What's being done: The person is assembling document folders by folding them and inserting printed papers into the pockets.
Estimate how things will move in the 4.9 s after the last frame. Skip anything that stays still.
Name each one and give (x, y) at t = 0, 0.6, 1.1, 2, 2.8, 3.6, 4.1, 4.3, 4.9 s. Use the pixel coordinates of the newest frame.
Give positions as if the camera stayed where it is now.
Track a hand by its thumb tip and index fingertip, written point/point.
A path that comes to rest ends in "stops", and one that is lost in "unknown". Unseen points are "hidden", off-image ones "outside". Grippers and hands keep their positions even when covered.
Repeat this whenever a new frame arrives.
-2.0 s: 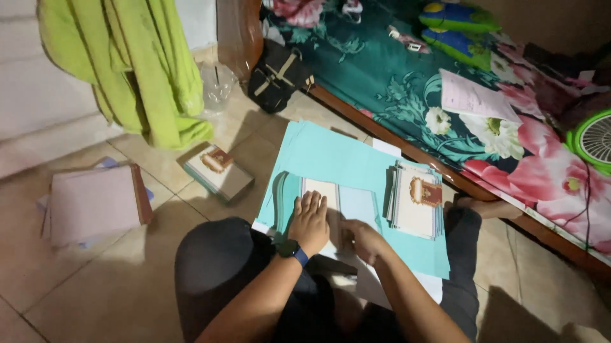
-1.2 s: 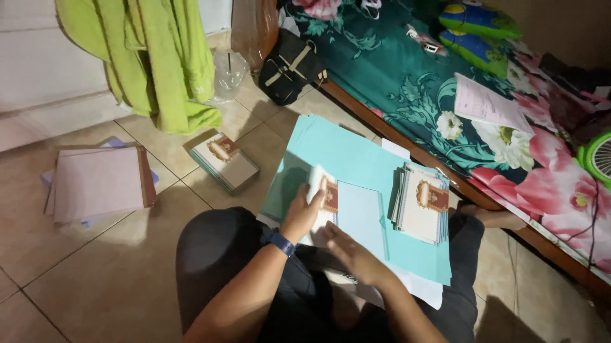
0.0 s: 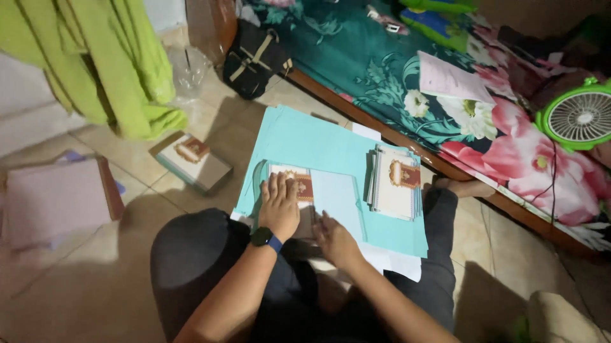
cream card with brown ornament: (294, 202) (355, 182) (398, 186) stops
cream card with brown ornament: hidden (314, 197) (314, 197) (300, 198) (296, 199) (327, 195) (302, 202) (304, 195) (307, 199)
left hand: (295, 201)/(293, 180) (316, 201)/(315, 174) (329, 221)/(324, 197) (293, 183)/(294, 163) (308, 202)/(306, 184) (311, 193)/(307, 198) (297, 194)/(293, 170) (304, 200)/(303, 181) (308, 201)/(304, 183)
right hand: (313, 229)/(319, 217) (366, 203)/(364, 207) (390, 202)/(401, 193) (310, 240)/(315, 220) (313, 235)/(318, 206) (338, 205)/(343, 194) (305, 242)/(303, 216) (314, 222)/(318, 201) (316, 249)/(324, 222)

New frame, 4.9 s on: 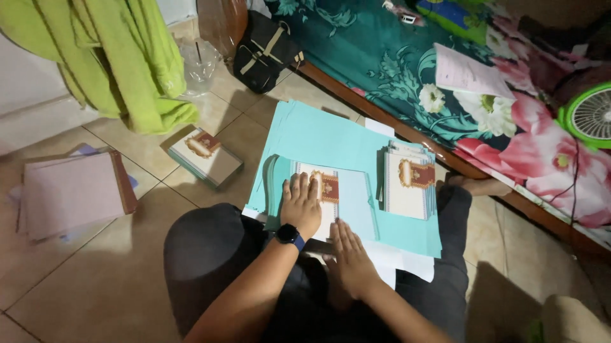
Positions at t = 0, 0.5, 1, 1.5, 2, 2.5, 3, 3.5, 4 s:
cream card with brown ornament: (317, 200) (315, 201) (325, 202) (405, 181) stops
cream card with brown ornament: hidden hidden hidden (322, 194) (321, 196) (318, 191) (308, 194) stops
left hand: (317, 200)/(314, 181) (314, 204)/(314, 181) (320, 205)/(320, 177) (335, 213)/(336, 197) (337, 220)/(333, 197) (317, 212)/(314, 195) (316, 202)/(311, 179) (311, 196)/(308, 178) (308, 200)/(302, 178)
right hand: (325, 250)/(334, 222) (334, 211)/(338, 208) (334, 213)/(344, 197) (410, 194)/(420, 185) (357, 215)/(373, 207) (326, 229)/(324, 211) (326, 203)/(323, 191) (320, 227)/(323, 200) (333, 248)/(333, 242)

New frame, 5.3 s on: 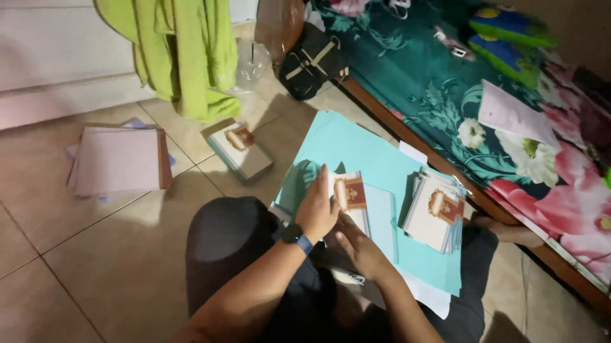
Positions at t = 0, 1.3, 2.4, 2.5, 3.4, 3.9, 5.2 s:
cream card with brown ornament: (347, 202) (331, 202) (431, 197) (429, 194) (434, 202) stops
left hand: (336, 197)/(326, 164) (333, 207)/(330, 188) (424, 203)/(403, 183) (427, 203)/(403, 182) (351, 228)/(346, 200) (348, 229)/(348, 208) (339, 188)/(335, 203)
right hand: (338, 228)/(337, 218) (335, 199)/(343, 179) (432, 215)/(455, 205) (427, 212)/(448, 203) (374, 228)/(388, 222) (388, 225)/(395, 214) (340, 242)/(343, 218)

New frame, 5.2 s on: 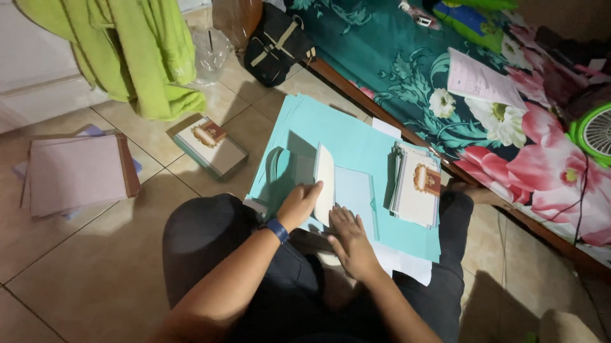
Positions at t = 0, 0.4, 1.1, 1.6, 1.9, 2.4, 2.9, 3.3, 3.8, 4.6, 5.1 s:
cream card with brown ornament: (323, 186) (324, 186) (314, 194) (313, 192) (313, 188) (312, 190) (333, 190) (294, 196) (296, 194) (290, 195) (291, 195)
left hand: (323, 182)/(320, 197) (316, 184)/(317, 193) (315, 190)/(313, 159) (323, 200)/(321, 180) (320, 196)/(319, 177) (317, 203)/(321, 175) (323, 210)/(318, 198) (297, 171)/(298, 153) (296, 193)/(296, 175) (295, 194)/(290, 170) (287, 180)/(268, 153)
right hand: (328, 236)/(329, 212) (332, 233)/(340, 206) (330, 233)/(329, 215) (323, 180)/(326, 162) (326, 226)/(332, 202) (326, 202)/(334, 202) (349, 188)/(345, 197) (305, 227)/(311, 204) (304, 184)/(308, 160) (310, 201)/(317, 197) (308, 213)/(318, 193)

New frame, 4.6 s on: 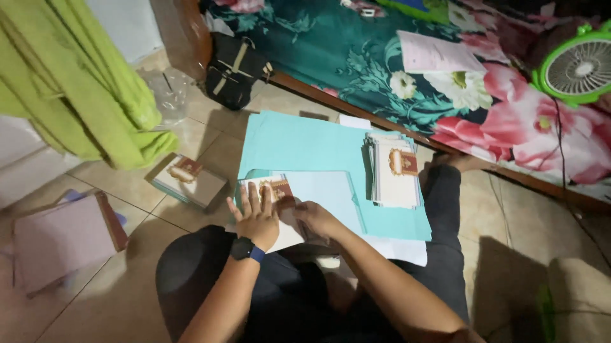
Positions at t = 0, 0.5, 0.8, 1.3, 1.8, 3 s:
cream card with brown ornament: (274, 212) (273, 211) (271, 207) (361, 183) (389, 175) hidden
stack of folded cream cards: (393, 170) (393, 170) (393, 170) (393, 170) (393, 170) (360, 183)
left hand: (275, 210)/(266, 187) (264, 198)/(239, 176) (253, 193)/(246, 170) (324, 182)/(309, 158) (390, 164)/(369, 160) (361, 189)/(333, 150)
right hand: (290, 214)/(299, 208) (288, 226)/(297, 204) (286, 215)/(295, 204) (377, 191)/(376, 186) (394, 178)/(405, 175) (362, 204)/(375, 181)

